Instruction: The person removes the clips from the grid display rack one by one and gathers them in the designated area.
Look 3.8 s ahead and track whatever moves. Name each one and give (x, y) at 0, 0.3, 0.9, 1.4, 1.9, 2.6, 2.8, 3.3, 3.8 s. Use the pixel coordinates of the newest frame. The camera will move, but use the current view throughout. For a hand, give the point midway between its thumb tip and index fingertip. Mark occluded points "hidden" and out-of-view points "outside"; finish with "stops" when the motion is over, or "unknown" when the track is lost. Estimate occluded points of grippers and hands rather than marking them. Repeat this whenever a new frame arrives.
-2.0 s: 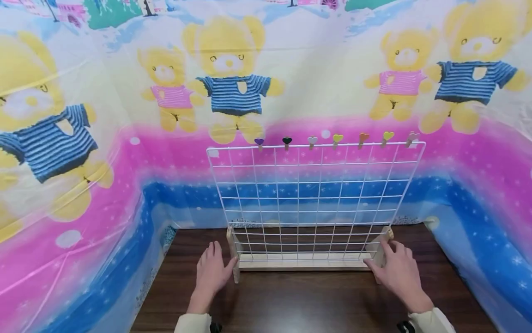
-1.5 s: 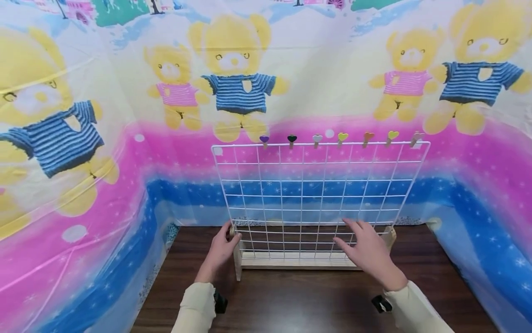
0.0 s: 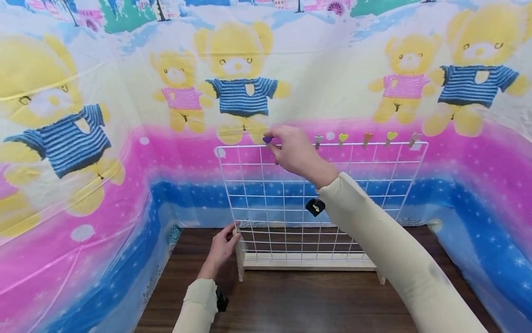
purple heart clip: (268, 141) (266, 141) (267, 141) (276, 179) (292, 242) (288, 277) (284, 284) (284, 293) (284, 291)
right hand: (260, 145) (258, 145) (258, 144) (269, 178) (284, 236) (281, 272) (278, 278) (277, 285) (277, 283)

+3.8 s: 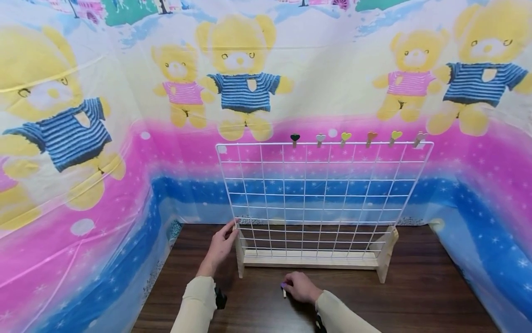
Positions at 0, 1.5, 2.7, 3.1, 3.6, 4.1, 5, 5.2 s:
dark green heart clip: (295, 139) (295, 139) (295, 139) (295, 139) (292, 141) (291, 152) (304, 210) (306, 219)
right hand: (277, 280) (288, 235) (289, 145) (287, 139) (286, 140) (286, 150) (299, 206) (300, 215)

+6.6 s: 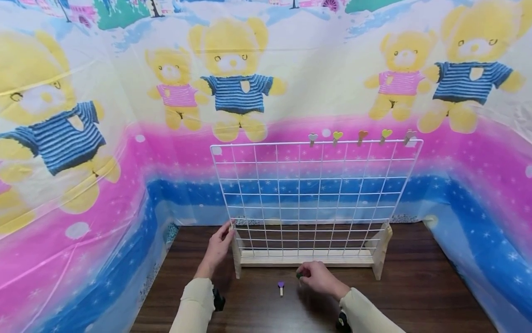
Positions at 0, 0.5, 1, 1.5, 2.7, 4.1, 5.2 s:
right hand: (292, 271) (290, 276) (290, 280) (289, 278) (293, 259) (302, 189) (305, 140)

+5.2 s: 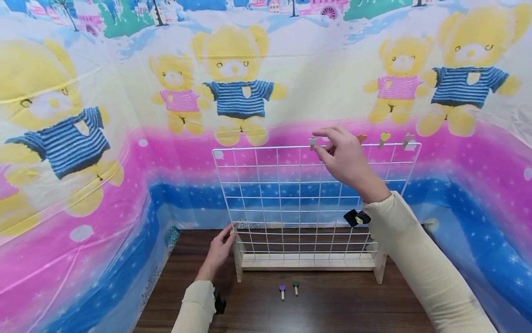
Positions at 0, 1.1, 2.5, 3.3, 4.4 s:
white heart clip: (313, 142) (313, 143) (317, 196) (315, 245) (308, 285)
right hand: (305, 143) (303, 143) (306, 194) (304, 241) (300, 276)

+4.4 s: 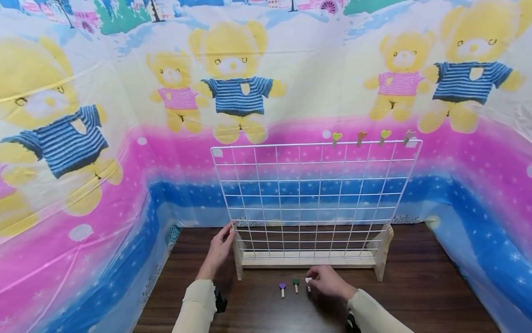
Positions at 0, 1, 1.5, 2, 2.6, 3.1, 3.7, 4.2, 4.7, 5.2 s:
right hand: (300, 274) (299, 278) (299, 277) (302, 268) (309, 236) (318, 203) (333, 156) (327, 135) (324, 135) (323, 138)

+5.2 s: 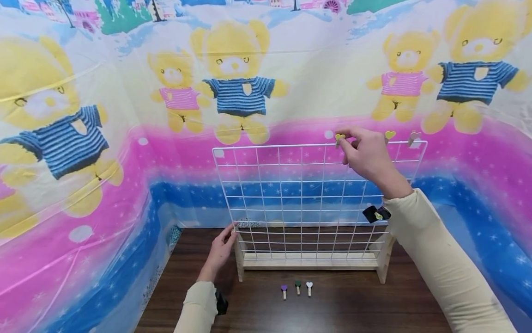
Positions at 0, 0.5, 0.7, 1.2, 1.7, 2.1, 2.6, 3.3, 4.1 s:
yellow heart clip: (340, 139) (340, 141) (339, 140) (339, 141) (340, 140) (340, 140) (343, 131) (335, 186) (331, 258)
right hand: (326, 138) (327, 140) (327, 140) (328, 139) (328, 139) (329, 139) (330, 131) (324, 184) (320, 253)

